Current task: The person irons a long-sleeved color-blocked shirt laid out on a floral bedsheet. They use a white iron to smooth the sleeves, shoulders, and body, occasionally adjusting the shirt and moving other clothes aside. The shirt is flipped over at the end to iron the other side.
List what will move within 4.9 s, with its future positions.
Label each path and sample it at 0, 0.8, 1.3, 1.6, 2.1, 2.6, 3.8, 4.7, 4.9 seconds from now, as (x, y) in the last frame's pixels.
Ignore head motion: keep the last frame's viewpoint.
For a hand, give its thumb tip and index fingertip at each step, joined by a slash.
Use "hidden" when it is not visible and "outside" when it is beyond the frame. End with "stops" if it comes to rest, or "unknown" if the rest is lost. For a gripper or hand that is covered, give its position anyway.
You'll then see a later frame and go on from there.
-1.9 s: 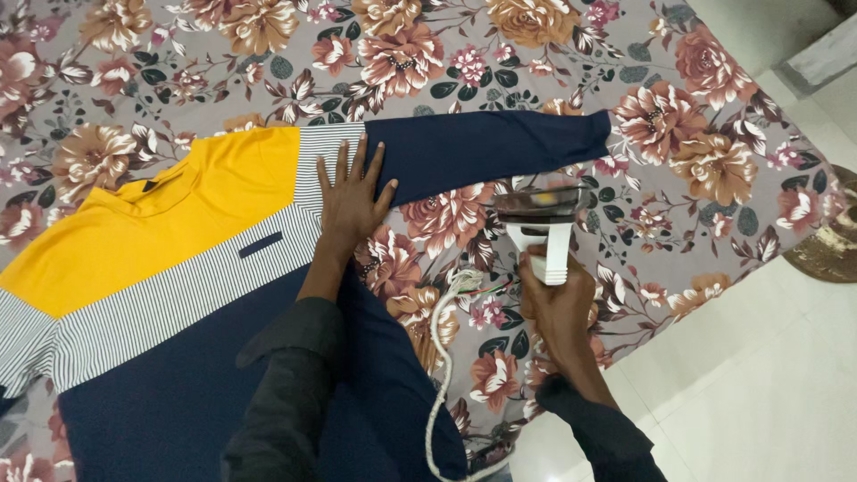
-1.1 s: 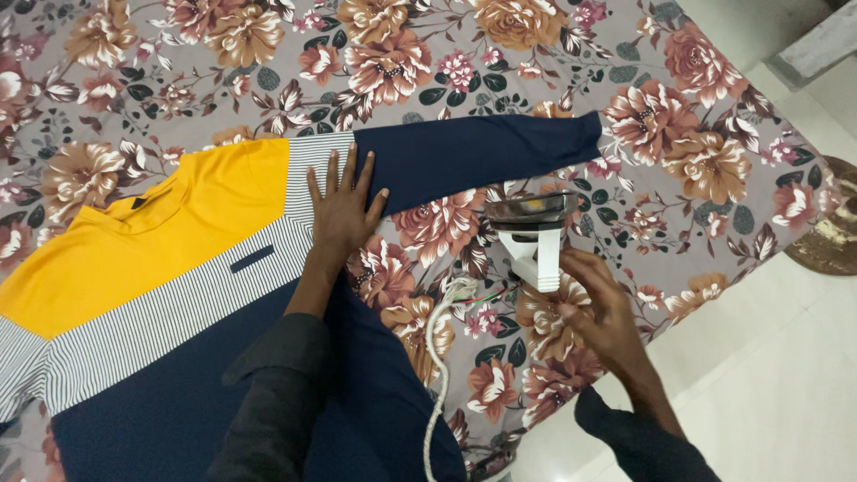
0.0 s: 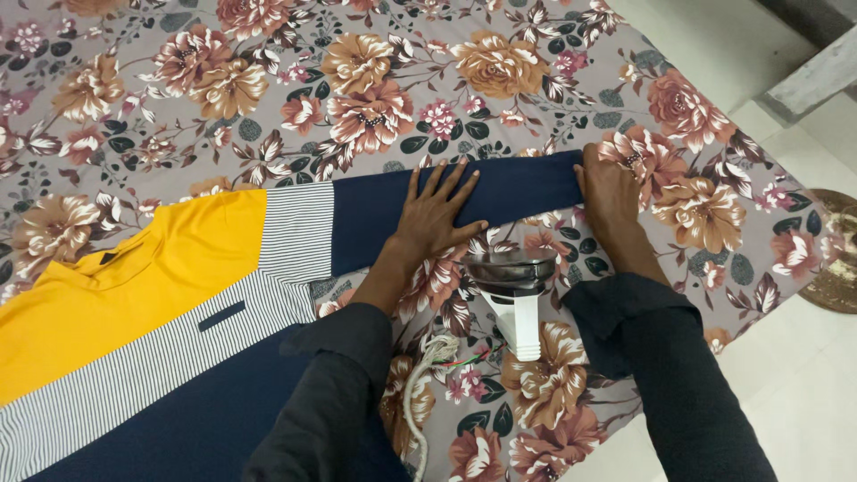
white clothes iron: (510, 295) (526, 259) (523, 226) (546, 223) (574, 224) (592, 218) (417, 248) (408, 235) (402, 244)
yellow, striped and navy long-sleeved shirt: (181, 388) (232, 406) stops
left hand: (485, 225)/(474, 171) (472, 203)/(477, 165) (462, 199)/(466, 164) (477, 207)/(468, 162) (473, 208)/(464, 162) (470, 206)/(459, 162) (312, 259)/(295, 218) (278, 347)/(254, 302) (237, 379)/(202, 337)
right hand: (577, 168)/(591, 162) (537, 290)/(555, 282) (516, 180)/(546, 189) (542, 178)/(575, 181) (576, 172)/(611, 170) (596, 173)/(627, 176) (404, 211)/(436, 199) (389, 195)/(424, 186) (370, 206)/(408, 194)

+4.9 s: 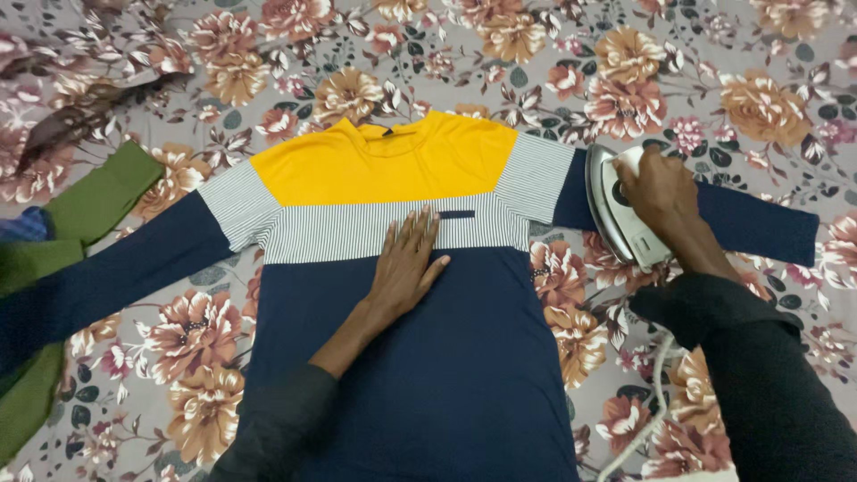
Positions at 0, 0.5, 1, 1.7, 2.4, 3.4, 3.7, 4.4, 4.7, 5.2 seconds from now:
white clothes iron: (621, 208) (505, 193) (539, 186) (506, 165) (529, 177) (497, 157) (512, 158) (539, 161) (530, 168) (452, 186)
left hand: (447, 260)/(436, 216) (429, 199)/(421, 161) (419, 165)/(403, 126) (444, 151)/(442, 115) (439, 147)/(435, 105) (426, 151)/(422, 112) (422, 152)/(418, 112) (418, 151)/(414, 111) (420, 154)/(418, 115) (384, 226)/(374, 186)
right hand: (614, 163)/(647, 167) (497, 153)/(524, 153) (537, 147)/(565, 144) (501, 127)/(526, 124) (528, 137)/(558, 136) (491, 115)/(521, 116) (507, 113)/(538, 116) (537, 115)/(569, 120) (520, 126)/(554, 127) (438, 149)/(469, 149)

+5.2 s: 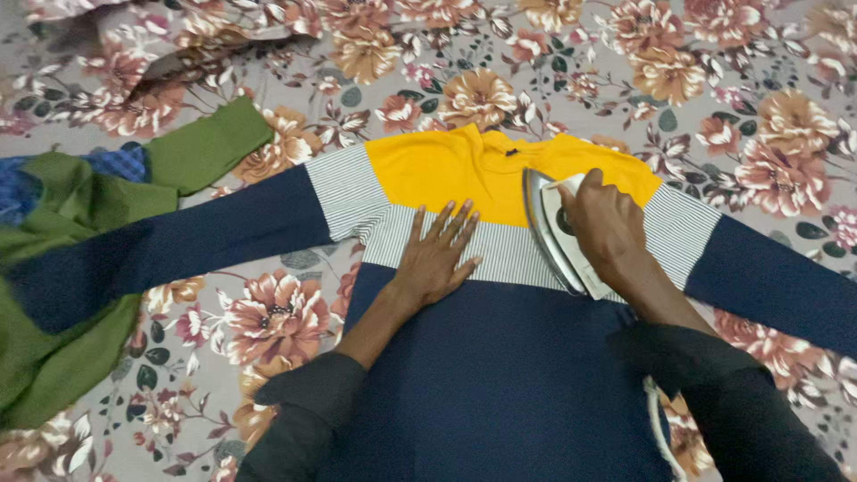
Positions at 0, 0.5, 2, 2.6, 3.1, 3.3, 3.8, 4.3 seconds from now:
white clothes iron: (565, 233) (590, 231) (472, 190) (479, 180) (487, 192) (491, 186) (492, 195) (442, 216)
left hand: (479, 261)/(475, 216) (475, 261)/(470, 216) (411, 178)/(402, 138) (395, 193)/(380, 151) (394, 192)/(379, 150) (395, 194)/(380, 153) (393, 196)/(377, 154) (332, 210)/(311, 168)
right hand: (560, 192)/(593, 197) (590, 186)/(625, 192) (458, 153)/(484, 133) (467, 141)/(494, 130) (475, 153)/(505, 143) (480, 145)/(510, 138) (482, 152)/(512, 142) (431, 175)/(466, 166)

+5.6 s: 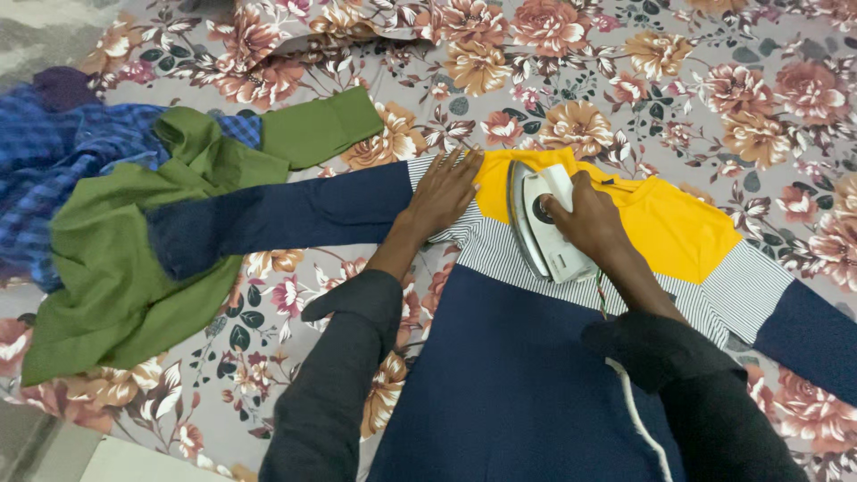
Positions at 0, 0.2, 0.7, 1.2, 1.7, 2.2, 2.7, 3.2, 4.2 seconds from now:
white clothes iron: (544, 222) (541, 213) (517, 221) (520, 224) (534, 240) (550, 251) (558, 278) (534, 290) (525, 288)
left hand: (476, 188)/(479, 155) (477, 190)/(476, 154) (467, 194)/(467, 151) (472, 184)/(466, 151) (467, 182)/(465, 148) (467, 181)/(464, 147) (472, 255)/(468, 209) (460, 408)/(444, 355) (459, 414)/(441, 361)
right hand: (545, 200)/(574, 188) (545, 190)/(568, 152) (526, 199)/(532, 155) (527, 202)/(536, 163) (543, 221)/(550, 182) (559, 233)/(570, 194) (570, 261)/(582, 222) (543, 272)/(549, 230) (533, 267)/(539, 228)

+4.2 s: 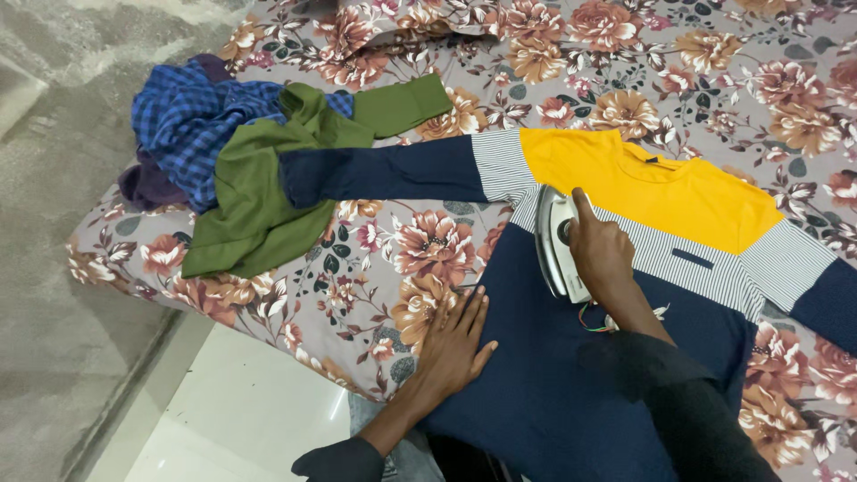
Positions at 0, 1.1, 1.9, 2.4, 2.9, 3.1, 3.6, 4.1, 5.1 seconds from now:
white clothes iron: (562, 242) (527, 191) (542, 220) (554, 183) (569, 196) (576, 202) (566, 203) (499, 173) (491, 157)
left hand: (495, 343)/(483, 297) (456, 197)/(445, 163) (454, 194)/(444, 161) (518, 171)/(519, 142) (519, 174)/(514, 140) (517, 174)/(511, 140) (447, 183)/(436, 147) (440, 193)/(426, 156) (422, 216)/(418, 185)
right hand: (570, 223)/(579, 190) (533, 172)/(538, 140) (548, 202)/(554, 168) (561, 162)/(569, 130) (581, 176)/(587, 146) (588, 184)/(595, 153) (572, 186)/(580, 152) (503, 149)/(502, 120) (490, 146)/(505, 105)

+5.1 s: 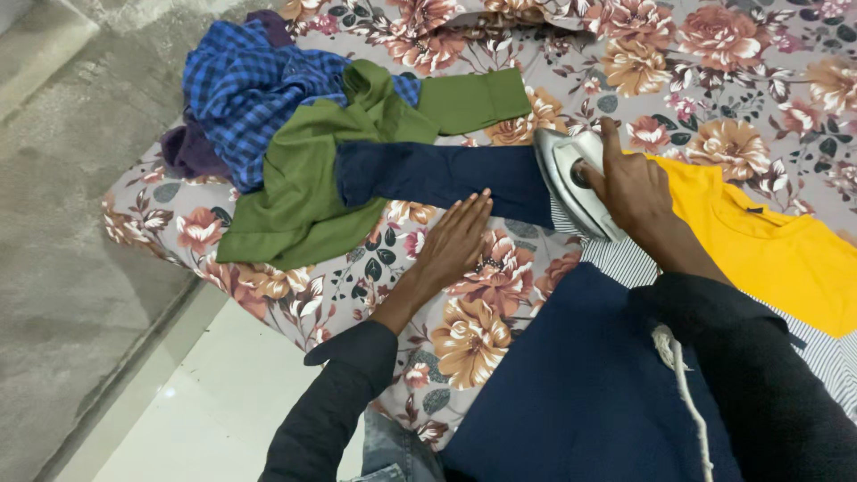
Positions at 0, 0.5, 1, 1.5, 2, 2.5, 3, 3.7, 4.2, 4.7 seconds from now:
white clothes iron: (580, 183) (540, 194) (538, 185) (532, 207) (533, 212) (540, 208) (555, 206) (564, 200) stops
olive green garment: (313, 163) (313, 163) (313, 163) (313, 163) (313, 163) (313, 163) (313, 163) (313, 163) (313, 170) (269, 76)
blue checked shirt: (248, 91) (248, 91) (248, 91) (248, 91) (248, 91) (248, 91) (248, 91) (248, 91) (248, 91) (225, 150)
left hand: (487, 239)/(487, 203) (486, 256)/(485, 225) (487, 257)/(488, 230) (502, 268)/(499, 241) (496, 266)/(496, 242) (499, 274)/(498, 251) (503, 274)/(502, 246) (447, 235)/(454, 208) (344, 260)/(343, 181) (177, 63)/(112, 25)
right hand: (582, 171)/(609, 124) (545, 177)/(556, 142) (542, 167)/(563, 147) (529, 185)/(556, 163) (528, 186)/(558, 173) (542, 178)/(573, 162) (555, 171)/(588, 168) (565, 165)/(598, 161) (566, 166)/(600, 167) (562, 166)/(596, 160)

